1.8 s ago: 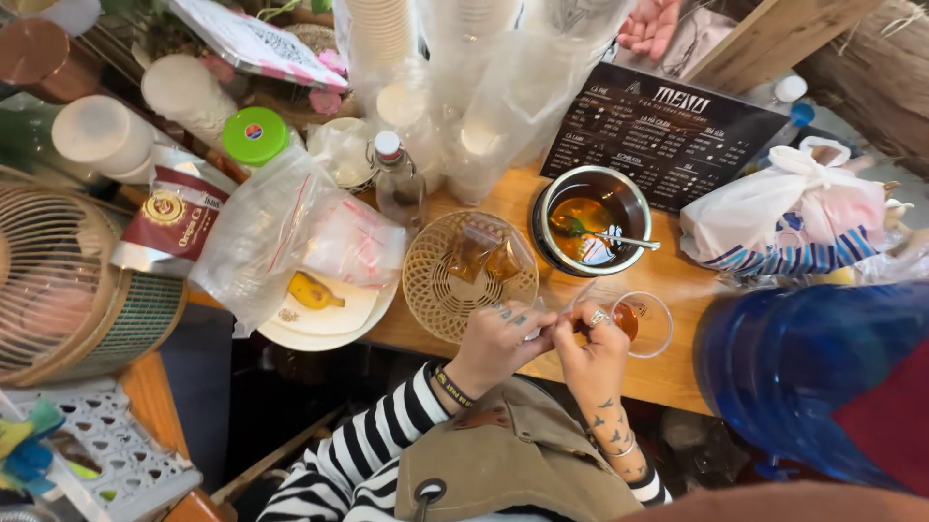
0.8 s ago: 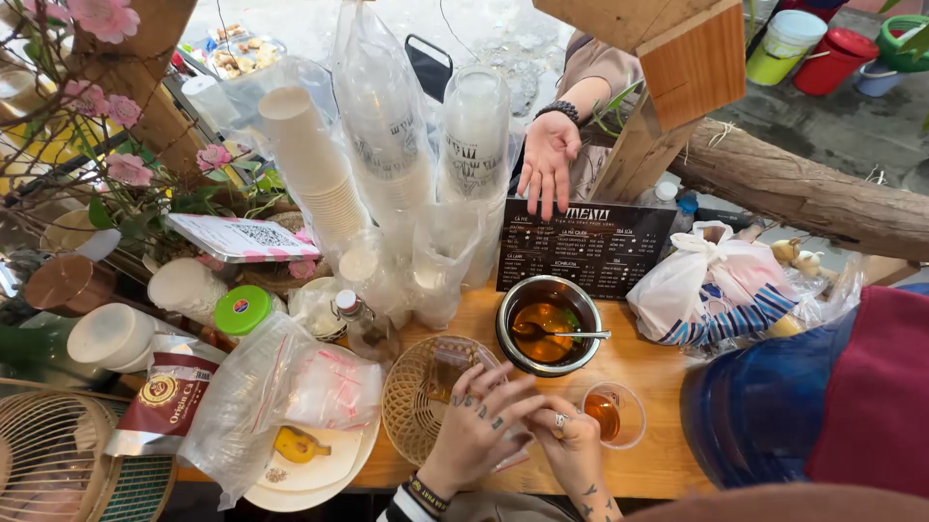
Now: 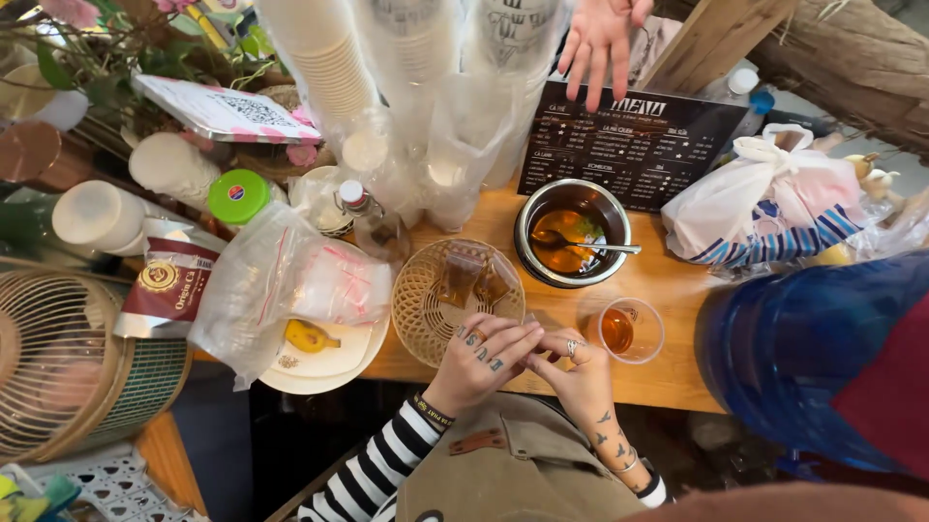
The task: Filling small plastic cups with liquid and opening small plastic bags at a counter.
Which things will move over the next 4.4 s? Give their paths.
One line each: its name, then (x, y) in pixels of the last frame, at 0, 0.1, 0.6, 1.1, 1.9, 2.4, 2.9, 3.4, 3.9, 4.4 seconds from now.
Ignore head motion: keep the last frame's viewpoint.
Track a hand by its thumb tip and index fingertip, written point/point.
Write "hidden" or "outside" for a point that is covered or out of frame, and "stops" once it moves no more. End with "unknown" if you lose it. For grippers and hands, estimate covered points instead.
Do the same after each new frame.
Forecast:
small clear zip bag: (534, 345) (533, 347) (481, 354) (320, 384) (416, 316) (420, 315) (416, 312) (416, 316) (416, 313) (471, 289)
small zip bag of amber liquid: (460, 273) (460, 273) (460, 273) (460, 273) (460, 273) (458, 272) (465, 269) (609, 67) (605, 39) hidden
left hand: (530, 355)/(541, 332) (528, 356)/(536, 334) (477, 359)/(474, 335) (342, 369)/(310, 353) (434, 321)/(421, 289) (434, 321)/(422, 290) (433, 316)/(418, 287) (432, 318)/(420, 290) (432, 316)/(420, 286) (493, 309)/(477, 259)
right hand: (523, 358)/(527, 344) (523, 360)/(523, 351) (490, 360)/(488, 346) (509, 296)/(505, 284) (471, 261)/(475, 262) (437, 266)/(463, 254) (448, 271)/(460, 272) (602, 38)/(620, 67) (640, 39)/(653, 36) (481, 295)/(480, 282)

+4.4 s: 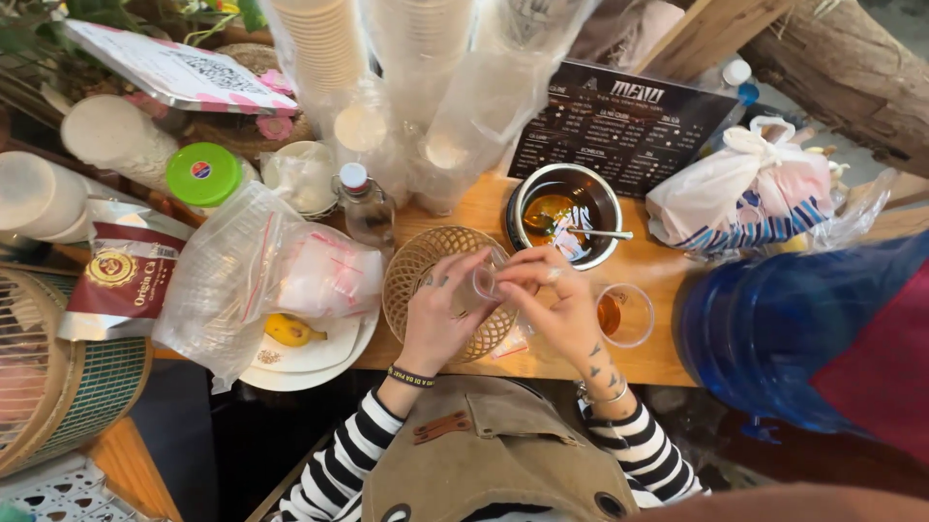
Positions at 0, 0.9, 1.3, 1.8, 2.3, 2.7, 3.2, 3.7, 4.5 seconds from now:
clear plastic cup of amber liquid: (620, 315) (620, 315) (620, 315) (643, 314) (693, 312) (687, 307) (677, 305) (676, 303) (669, 304)
small clear zip bag: (483, 283) (520, 312) (520, 301) (543, 317) (591, 322) (591, 315) stops
left hand: (503, 302)/(488, 251) (532, 324)/(543, 298) (544, 318)/(531, 274) (568, 341)/(565, 290) (617, 353)/(612, 292) (616, 343)/(610, 284) stops
right hand: (495, 290)/(496, 277) (519, 320)/(515, 305) (638, 363)/(697, 319) (598, 329)/(666, 288) (646, 338)/(718, 273) (647, 330)/(712, 264) (645, 330)/(703, 257) (641, 325)/(697, 256) (644, 327)/(692, 253)

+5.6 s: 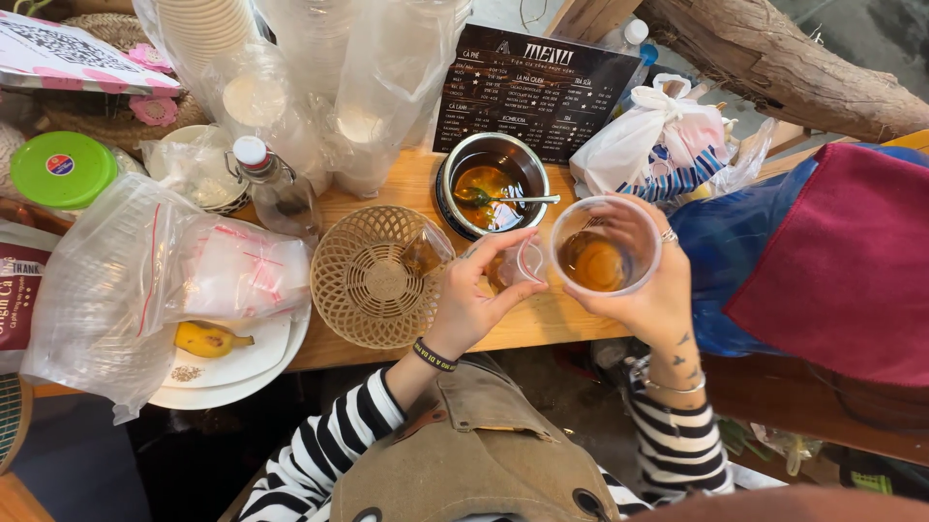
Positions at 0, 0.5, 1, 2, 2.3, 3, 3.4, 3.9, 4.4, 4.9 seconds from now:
clear plastic cup of amber liquid: (602, 249) (565, 271) (567, 280) stops
small clear zip bag: (518, 262) (495, 256) (495, 255) (506, 215) (512, 209) (515, 210) (516, 213) (508, 221) (505, 222) (506, 230)
left hand: (548, 287)/(535, 228) (526, 272)/(507, 223) (514, 273)/(508, 230) (498, 216)/(498, 207) (511, 215)/(506, 205) (515, 251)/(498, 208) (497, 256)/(487, 220) (506, 262)/(478, 262) (503, 279)/(492, 196) (516, 232)/(510, 219)
right hand: (555, 287)/(607, 196) (535, 289)/(582, 246) (515, 278)/(516, 260) (516, 228)/(540, 178) (526, 217)/(555, 164) (535, 208)/(575, 149) (545, 215)/(584, 154) (531, 230)/(569, 162) (526, 233)/(564, 165) (522, 232)/(534, 194)

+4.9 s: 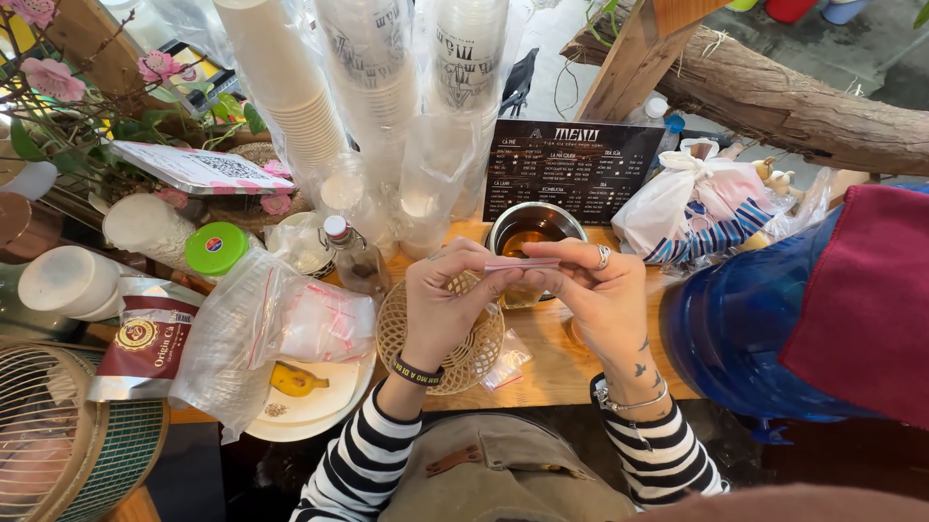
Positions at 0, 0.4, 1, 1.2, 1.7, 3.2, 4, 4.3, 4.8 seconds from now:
small clear zip bag: (521, 277) (513, 282) (468, 308) (459, 313) (437, 307) stops
black menu board: (569, 173) (569, 173) (569, 173) (569, 173) (569, 173) (626, 83) (625, 110) (583, 129) (560, 160)
left hand: (521, 275)/(514, 265) (509, 275)/(506, 269) (459, 297)/(465, 299) (449, 303)/(453, 305) (416, 300)/(409, 274) (407, 381)/(397, 362) stops
right hand: (525, 275)/(533, 244) (514, 270)/(519, 265) (464, 300)/(463, 297) (455, 307)/(452, 308) (442, 302)/(438, 299) (718, 42)/(741, 37) (719, 66)/(710, 50) (632, 84)/(629, 75) (597, 123)/(588, 118)

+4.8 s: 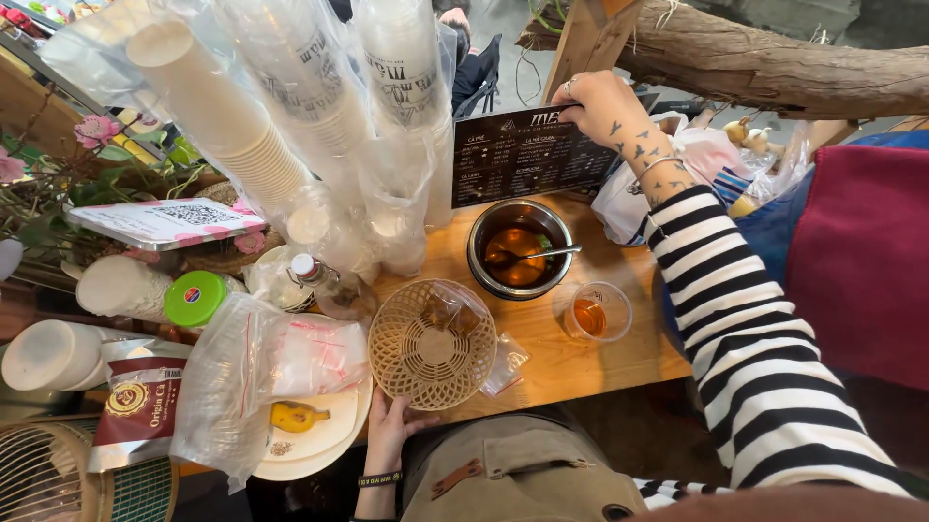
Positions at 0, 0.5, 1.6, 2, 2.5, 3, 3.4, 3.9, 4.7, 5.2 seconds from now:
small clear zip bag: hidden hidden (530, 335) (530, 335) (531, 364) (465, 348) (454, 360) (479, 390) (482, 369) (477, 367)
left hand: (410, 394)/(398, 375) (408, 393)/(398, 376) (439, 409)/(439, 427) (464, 383)/(464, 385) (461, 383)/(462, 375) (459, 348)/(469, 345) (452, 356)/(464, 337) (476, 370)/(484, 379) (477, 361)/(472, 372) (503, 406)/(486, 344)
right hand: (566, 112)/(556, 108) (556, 118)/(546, 117) (514, 348)/(511, 342) (508, 348)/(532, 330) (524, 355)/(532, 350) (485, 336)/(489, 309) (474, 334)/(465, 333) (481, 373)/(481, 357) (493, 376)/(484, 362) (492, 374)/(495, 374)

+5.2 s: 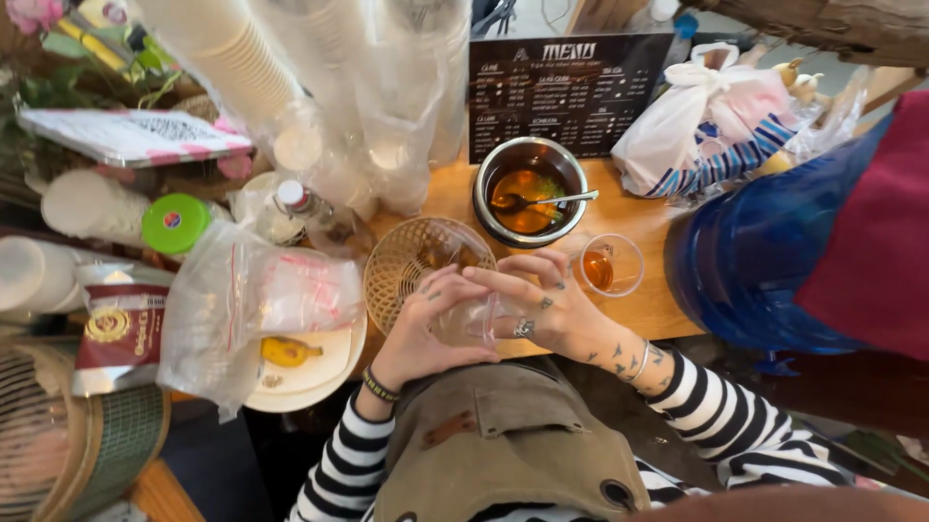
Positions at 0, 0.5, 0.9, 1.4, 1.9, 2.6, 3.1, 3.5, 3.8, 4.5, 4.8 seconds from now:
clear plastic cup of amber liquid: (607, 265) (607, 265) (607, 265) (607, 265) (607, 265) (607, 265) (607, 265) (603, 264) (628, 260) (635, 277) (635, 280)
small clear zip bag: (476, 316) (480, 314) (481, 314) (493, 312) (507, 316) (503, 317) (503, 289) (509, 289) (522, 286) (542, 286) (545, 288)
left hand: (501, 357)/(487, 292) (499, 324)/(492, 288) (494, 319)/(493, 292) (507, 312)/(502, 297) (511, 317)/(512, 304) (515, 322)/(514, 291) (529, 315)/(510, 262) (532, 317)/(516, 262) (548, 313)/(533, 260) (583, 312)/(565, 258) (583, 314)/(565, 259)
right hand: (491, 324)/(494, 324) (512, 337)/(501, 327) (499, 351)/(493, 332) (502, 313)/(483, 320) (497, 326)/(495, 307) (507, 315)/(501, 304) (582, 285)/(595, 259) (567, 293)/(624, 241) (583, 289)/(650, 219) (596, 302)/(645, 216) (598, 301)/(644, 217)

